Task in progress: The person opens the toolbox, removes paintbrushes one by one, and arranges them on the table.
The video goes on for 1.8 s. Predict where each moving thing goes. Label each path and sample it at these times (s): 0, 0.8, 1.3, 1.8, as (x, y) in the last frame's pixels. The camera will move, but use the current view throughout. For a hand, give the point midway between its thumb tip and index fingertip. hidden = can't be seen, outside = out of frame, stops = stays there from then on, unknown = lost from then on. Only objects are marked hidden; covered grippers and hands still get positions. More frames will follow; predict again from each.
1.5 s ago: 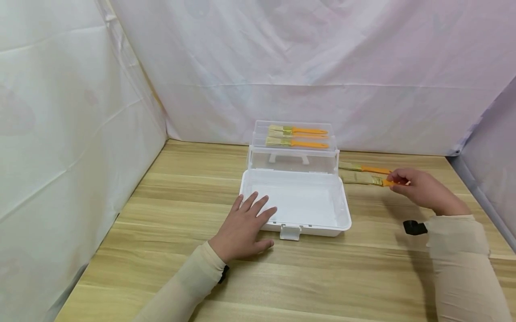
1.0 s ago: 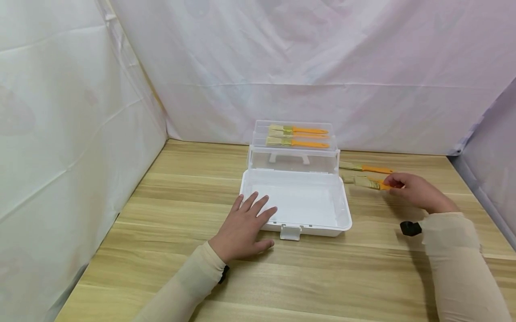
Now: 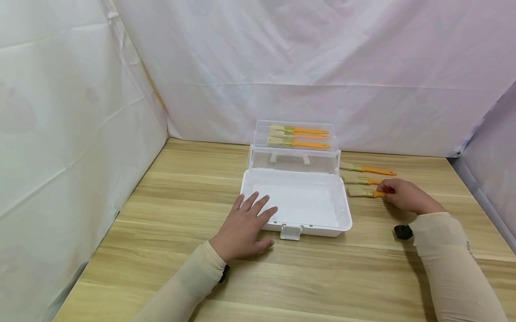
right hand: (383, 196) (382, 178) (366, 161) unknown

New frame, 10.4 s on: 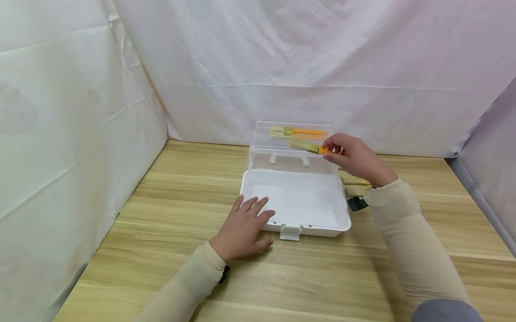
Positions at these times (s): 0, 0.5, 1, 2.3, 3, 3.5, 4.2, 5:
orange-handled paintbrush: (320, 149) (338, 159) (357, 172) (382, 205) (381, 209) (381, 210) (374, 210) (374, 210)
right hand: (326, 153) (344, 162) (364, 175) (389, 208) (385, 212) (387, 206) (371, 170) (342, 149)

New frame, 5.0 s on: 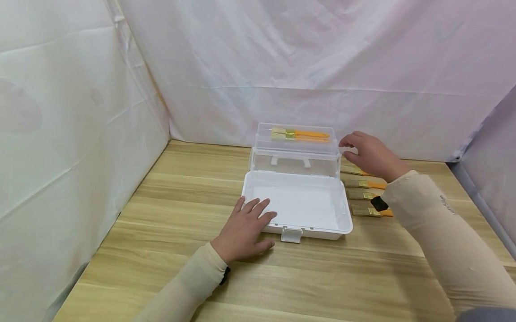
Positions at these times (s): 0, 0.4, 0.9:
right hand: (344, 152) (331, 142) unknown

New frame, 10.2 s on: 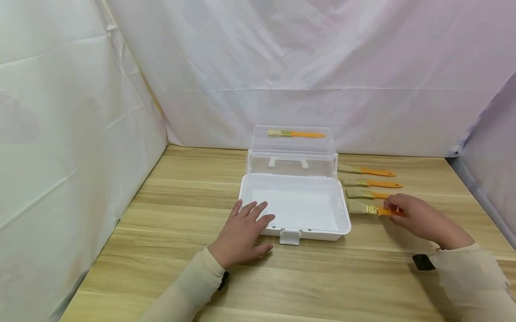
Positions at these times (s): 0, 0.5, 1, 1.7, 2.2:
orange-handled paintbrush: (381, 211) (390, 224) (391, 230) stops
right hand: (391, 216) (402, 227) (402, 231) (378, 185) unknown

